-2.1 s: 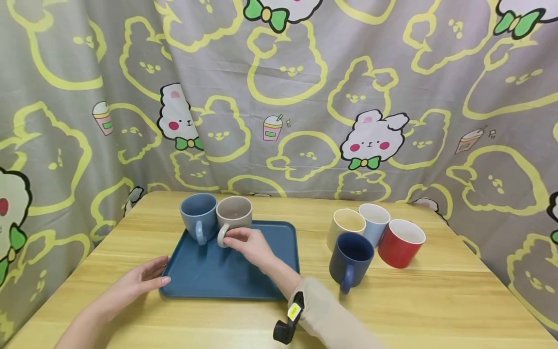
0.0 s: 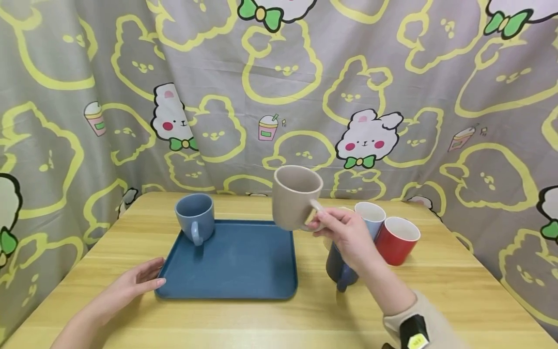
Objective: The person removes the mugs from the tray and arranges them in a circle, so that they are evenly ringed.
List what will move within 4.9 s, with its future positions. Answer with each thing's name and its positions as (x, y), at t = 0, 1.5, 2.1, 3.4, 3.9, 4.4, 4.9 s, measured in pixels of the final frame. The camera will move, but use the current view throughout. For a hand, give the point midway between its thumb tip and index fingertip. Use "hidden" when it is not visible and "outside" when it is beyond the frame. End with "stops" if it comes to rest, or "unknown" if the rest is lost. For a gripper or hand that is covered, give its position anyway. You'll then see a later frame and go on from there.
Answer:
beige mug: (296, 197) (424, 250) (409, 268) (412, 265) stops
right hand: (315, 218) (461, 284) (442, 298) (462, 268) (401, 217) (311, 197) (237, 210)

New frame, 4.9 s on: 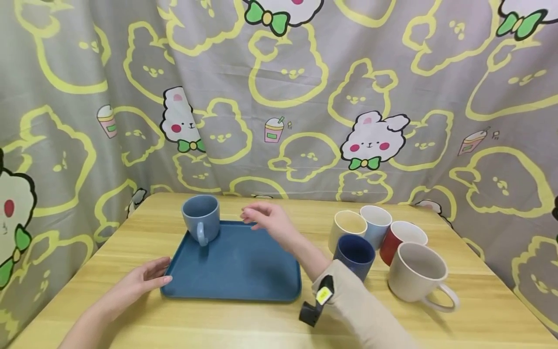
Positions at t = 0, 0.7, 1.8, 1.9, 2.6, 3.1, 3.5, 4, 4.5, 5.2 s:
large steel-blue mug: (201, 218) (201, 218) (204, 227) (208, 228) (233, 200) (264, 195) (312, 195) (375, 208) (409, 243) (396, 274)
right hand: (243, 212) (203, 244) (207, 243) (210, 242) (241, 223) (278, 220) (330, 221) (399, 240) (440, 280) (421, 315)

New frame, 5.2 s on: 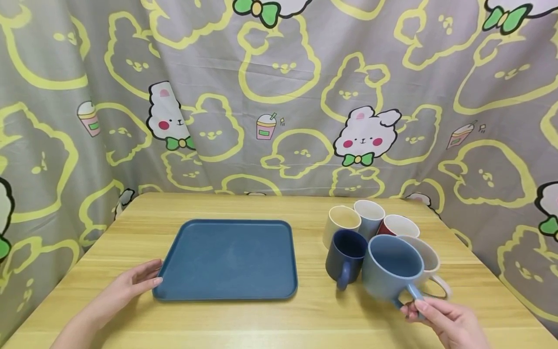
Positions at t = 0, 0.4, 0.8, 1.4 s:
large steel-blue mug: (391, 269) (385, 281) (382, 282) hidden
right hand: (417, 308) (407, 319) (403, 318) unknown

